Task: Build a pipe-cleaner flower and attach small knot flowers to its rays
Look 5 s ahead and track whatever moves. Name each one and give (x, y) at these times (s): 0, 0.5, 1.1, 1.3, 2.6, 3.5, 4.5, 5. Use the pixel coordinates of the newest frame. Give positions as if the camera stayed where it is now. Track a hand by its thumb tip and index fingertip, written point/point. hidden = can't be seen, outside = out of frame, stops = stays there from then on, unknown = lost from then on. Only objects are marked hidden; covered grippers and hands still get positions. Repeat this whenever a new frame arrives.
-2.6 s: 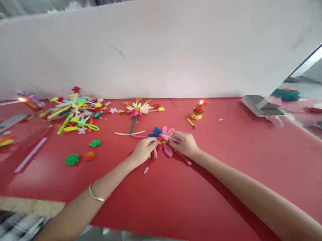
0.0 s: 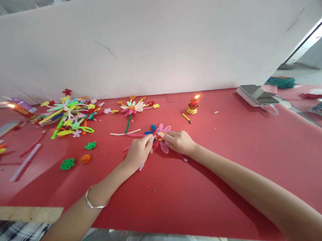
translucent glue stick: (162, 135) (164, 131) (190, 112) (184, 114) (172, 122) (172, 124) (175, 123) (167, 129)
red pipe cleaner: hidden (131, 142) (120, 135) (135, 130) (150, 143) (150, 146) (151, 142) hidden
left hand: (152, 139)/(155, 144) (131, 125)/(135, 128) (118, 122)/(119, 124) (138, 127)/(140, 131) (150, 141)/(152, 145) (152, 141)/(154, 145) (151, 142)/(151, 141) (148, 146)/(153, 139)
right hand: (167, 138)/(166, 141) (167, 133)/(169, 135) (189, 112)/(190, 117) (183, 116)/(187, 119) (164, 135)/(173, 130) (166, 138)/(174, 132) (167, 129)/(177, 130) (165, 143)/(167, 139)

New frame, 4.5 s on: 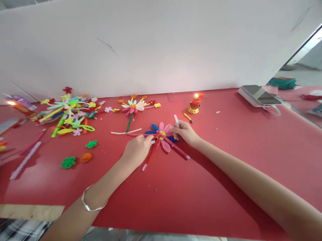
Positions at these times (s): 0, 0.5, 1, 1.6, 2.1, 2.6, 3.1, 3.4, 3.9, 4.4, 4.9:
translucent glue stick: (177, 122) (168, 129) (166, 131) (166, 130) (165, 132) (165, 133) (162, 125) (161, 129) (157, 132) (159, 131) (161, 130)
left hand: (152, 141)/(152, 140) (149, 145)/(154, 138) (152, 149)/(155, 140) (151, 151)/(156, 143) (154, 150)/(158, 140) stops
right hand: (168, 128)/(178, 129) (166, 143)/(168, 138) (165, 144)/(169, 138) (164, 144)/(168, 139) (165, 144)/(168, 140) (164, 140)/(167, 140) (160, 127)/(158, 132) (158, 132)/(157, 136) (156, 134)/(158, 139) (157, 134)/(157, 137) (158, 133)/(156, 135)

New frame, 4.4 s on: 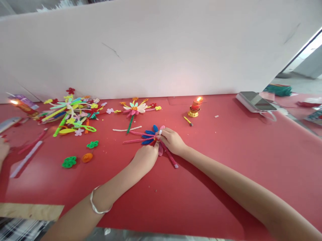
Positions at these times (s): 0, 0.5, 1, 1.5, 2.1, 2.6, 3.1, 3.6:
translucent glue stick: (160, 133) (162, 132) (159, 134) (159, 133) (169, 125) (167, 131) stops
left hand: (155, 151)/(157, 145) (155, 150)/(157, 145) (155, 150)/(157, 144) (155, 150)/(157, 144) (154, 150)/(157, 140) (153, 141)/(152, 139) (155, 144)/(154, 140) (158, 146)/(154, 143)
right hand: (158, 135)/(158, 139) (159, 134)/(157, 137) (157, 137)/(158, 140) (157, 136)/(158, 138) (167, 123)/(166, 131) (165, 130)/(165, 136) stops

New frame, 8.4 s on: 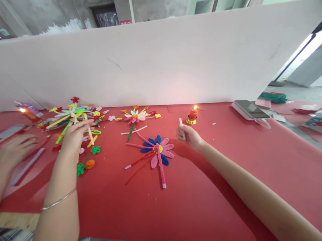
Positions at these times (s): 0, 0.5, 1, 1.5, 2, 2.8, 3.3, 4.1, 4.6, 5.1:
translucent glue stick: (182, 127) (197, 122) (209, 117) (202, 115) stops
cream pipe cleaner: hidden (131, 134) (138, 133) (141, 137) stops

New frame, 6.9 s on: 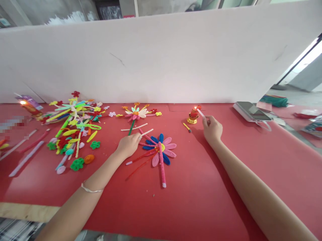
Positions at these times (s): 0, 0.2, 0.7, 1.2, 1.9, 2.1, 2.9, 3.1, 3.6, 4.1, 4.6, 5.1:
translucent glue stick: (201, 113) (201, 113) (201, 113) (201, 113) (200, 113) (201, 114) (200, 113) (199, 114) (203, 114) (171, 128) (167, 135) (166, 140)
cream pipe cleaner: (142, 135) (143, 135) (142, 135) (142, 135) (142, 135) (142, 135) (142, 135) (141, 135) (141, 135) (147, 134) (155, 142) (155, 144)
left hand: (140, 138)/(140, 139) (141, 138)/(140, 139) (140, 138)/(140, 139) (140, 138)/(140, 139) (140, 138)/(140, 139) (140, 138)/(140, 139) (140, 138)/(140, 139) (140, 138)/(140, 139) (139, 138)/(140, 139) (145, 137)/(147, 139) (155, 144)/(158, 148) (156, 145)/(158, 150)
right hand: (204, 118)/(203, 119) (204, 118)/(203, 119) (204, 118)/(203, 119) (204, 119)/(203, 119) (204, 119)/(202, 119) (203, 119)/(202, 119) (203, 119)/(202, 119) (203, 119)/(202, 120) (207, 118)/(203, 121) (175, 130)/(172, 132) (170, 135)/(169, 141) (168, 140)/(167, 146)

